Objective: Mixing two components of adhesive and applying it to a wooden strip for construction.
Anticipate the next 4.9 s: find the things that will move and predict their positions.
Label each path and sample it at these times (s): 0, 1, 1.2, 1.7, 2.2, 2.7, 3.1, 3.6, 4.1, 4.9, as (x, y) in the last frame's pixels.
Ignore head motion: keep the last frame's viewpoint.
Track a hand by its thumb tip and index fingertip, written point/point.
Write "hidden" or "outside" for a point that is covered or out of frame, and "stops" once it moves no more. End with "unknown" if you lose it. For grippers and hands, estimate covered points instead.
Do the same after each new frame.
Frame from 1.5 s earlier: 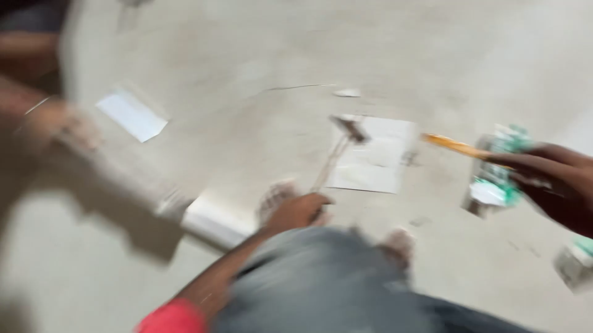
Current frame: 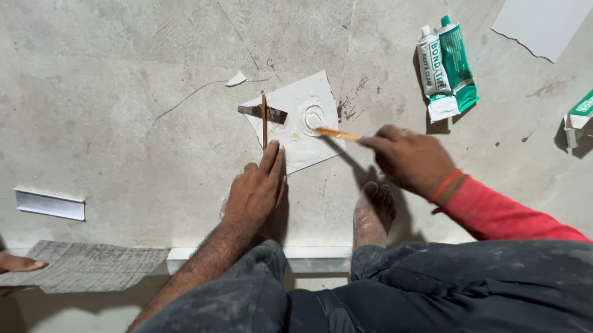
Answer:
flat wooden mixing stick: (350, 138) (335, 135) (338, 116) (340, 133) (345, 122) (345, 112) (340, 136) (350, 116) (345, 121) (349, 130)
left hand: (281, 177)/(277, 148) (281, 181)/(280, 148) (278, 182)/(278, 149) (274, 182)/(277, 151) (270, 183)/(275, 150) stops
right hand: (372, 154)/(355, 137) (374, 141)/(360, 125) (373, 140)/(360, 124) (376, 139)/(362, 126) (369, 140)/(361, 128) (363, 139)/(350, 127) (363, 137)/(353, 126) (370, 136)/(356, 125) (372, 137)/(362, 124) (372, 145)/(361, 129)

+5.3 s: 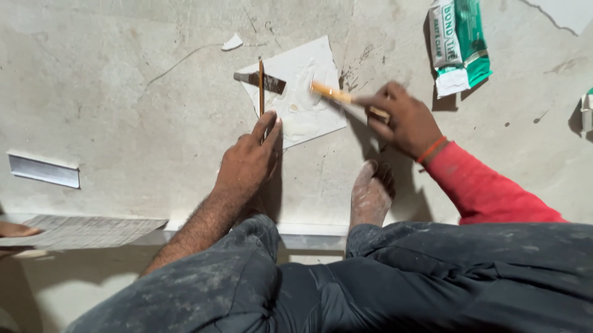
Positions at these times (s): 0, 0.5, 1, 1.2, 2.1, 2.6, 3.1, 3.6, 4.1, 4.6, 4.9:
flat wooden mixing stick: (347, 98) (335, 84) (350, 72) (356, 94) (334, 95) (343, 98) (350, 72) (348, 71) (337, 72) (329, 88) (340, 84)
right hand: (372, 113)/(361, 96) (370, 107)/(359, 92) (375, 116)/(366, 99) (369, 121)/(356, 99) (372, 97)/(359, 86) (370, 106)/(359, 92) (366, 99)/(357, 85) (366, 99)/(359, 87) (361, 91)/(354, 82) (362, 90)/(349, 79) (361, 107)/(346, 98)

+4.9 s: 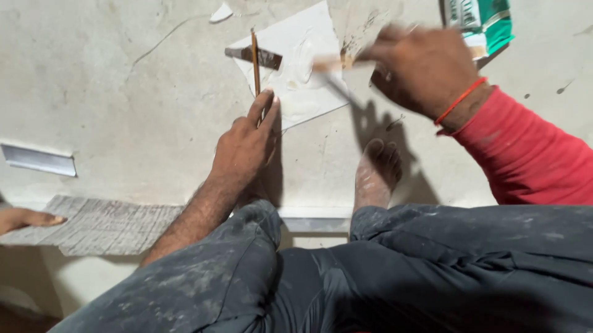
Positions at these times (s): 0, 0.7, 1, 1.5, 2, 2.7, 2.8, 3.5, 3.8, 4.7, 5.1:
flat wooden mixing stick: (347, 62) (338, 81) (357, 55) (361, 53) (360, 77) (339, 75) (352, 42) (354, 70) (350, 82) (361, 64) (356, 45)
right hand: (370, 88)/(353, 78) (372, 66)/(359, 58) (382, 78)/(369, 64) (389, 76)/(376, 63) (393, 72)/(384, 64) (377, 70)/(364, 55) (376, 70)/(361, 58) (374, 81)/(358, 69) (378, 82)/(362, 69) (391, 84)/(378, 68) (376, 67)/(366, 57)

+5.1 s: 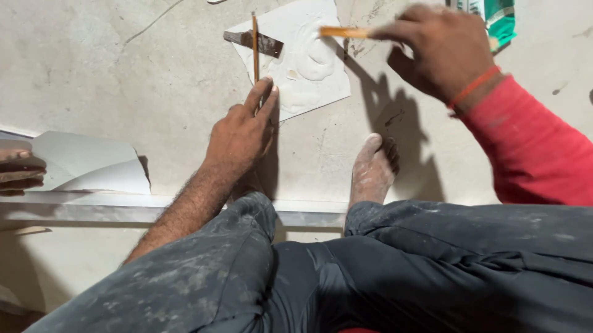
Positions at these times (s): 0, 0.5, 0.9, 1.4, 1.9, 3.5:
flat wooden mixing stick: (361, 33) (364, 50) (352, 30) (361, 33) (364, 60) (337, 81)
right hand: (381, 58)/(371, 46) (381, 72)/(366, 62) (388, 59)/(374, 47) (381, 66)/(369, 55) (392, 86)/(380, 66) (382, 65)/(364, 56)

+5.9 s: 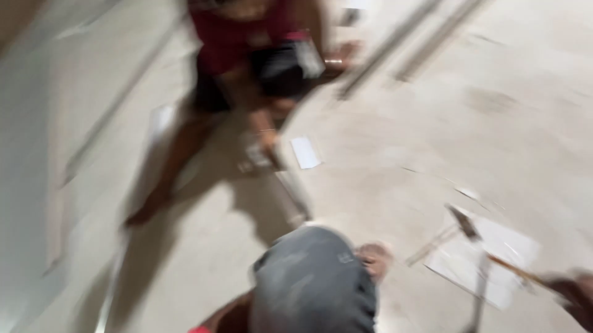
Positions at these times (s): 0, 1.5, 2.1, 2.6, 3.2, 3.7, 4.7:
flat wooden mixing stick: (524, 275) (518, 295) (505, 287) (517, 271) (516, 270) (510, 280) (510, 288)
left hand: (325, 243)/(328, 234) (405, 296)/(427, 271) (404, 295)/(426, 270) stops
right hand: (547, 242)/(518, 224) (544, 315)/(531, 300) (539, 302)/(525, 285) (543, 306)/(529, 290) (546, 306)/(530, 288) (542, 311)/(527, 294) (555, 298)/(539, 292)

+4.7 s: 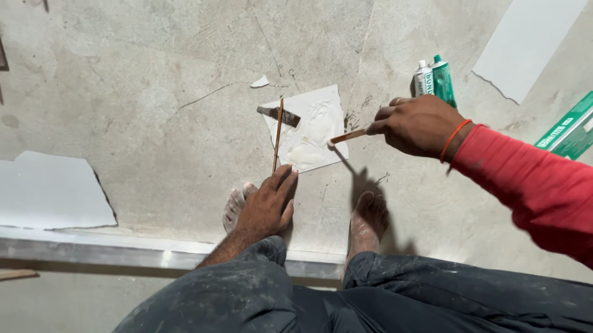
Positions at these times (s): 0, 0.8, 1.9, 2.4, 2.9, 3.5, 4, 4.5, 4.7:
flat wooden mixing stick: (359, 133) (347, 136) (353, 109) (369, 118) (372, 119) (372, 131) (379, 132) (380, 145) (377, 145)
long silver aluminium bar: hidden hidden hidden (162, 50) (222, 130) (245, 68) (249, 55) (247, 61) (247, 61)
left hand: (290, 205)/(293, 171) (290, 203)/(292, 168) (261, 161)/(260, 146) (180, 86)/(140, 52) (148, 267)/(144, 260) (221, 174)/(188, 148) stops
right hand: (390, 119)/(378, 120) (381, 119)/(368, 117) (382, 113)/(369, 110) (397, 122)/(381, 117) (403, 127)/(384, 120) (398, 153)/(382, 134) (401, 159)/(388, 134) (396, 165)/(384, 151) (397, 160)/(385, 148)

